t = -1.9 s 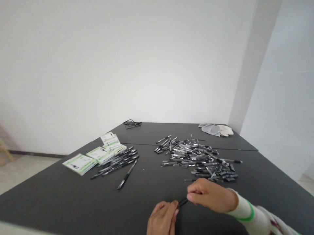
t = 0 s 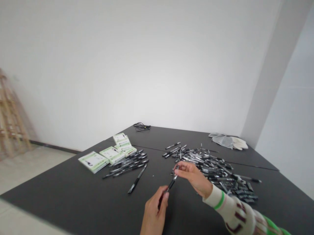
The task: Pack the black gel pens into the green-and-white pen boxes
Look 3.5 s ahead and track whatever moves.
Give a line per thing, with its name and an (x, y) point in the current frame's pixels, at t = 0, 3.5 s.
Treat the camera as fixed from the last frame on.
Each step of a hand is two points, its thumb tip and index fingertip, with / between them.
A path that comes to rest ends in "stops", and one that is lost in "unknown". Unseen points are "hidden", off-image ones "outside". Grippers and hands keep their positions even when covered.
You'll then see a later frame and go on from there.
black gel pen: (168, 189) (125, 178)
left hand: (169, 194)/(170, 190) (155, 178)/(155, 166)
right hand: (175, 172)/(174, 172) (206, 173)/(205, 173)

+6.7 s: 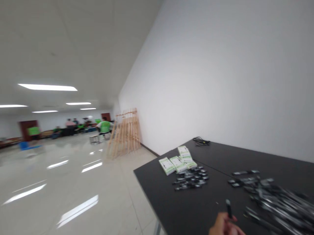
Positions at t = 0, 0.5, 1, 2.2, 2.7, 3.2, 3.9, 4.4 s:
pen barrel with black grip: hidden (227, 211) (224, 208) hidden (243, 223) (246, 227) (251, 232) outside
pen barrel with black grip: hidden hidden outside hidden (230, 233) outside outside outside
thin black ink refill: hidden hidden hidden hidden hidden hidden (264, 195) (286, 211)

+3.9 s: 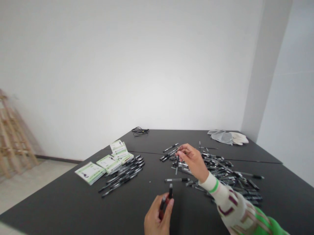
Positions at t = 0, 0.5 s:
thin black ink refill: (178, 164) (185, 171)
right hand: (179, 153)/(178, 152) (191, 156)/(189, 157)

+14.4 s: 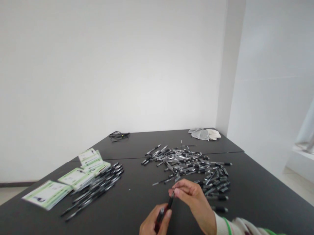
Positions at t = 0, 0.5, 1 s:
right hand: (175, 190)/(173, 190) (174, 194)/(172, 195) (175, 197)/(182, 203)

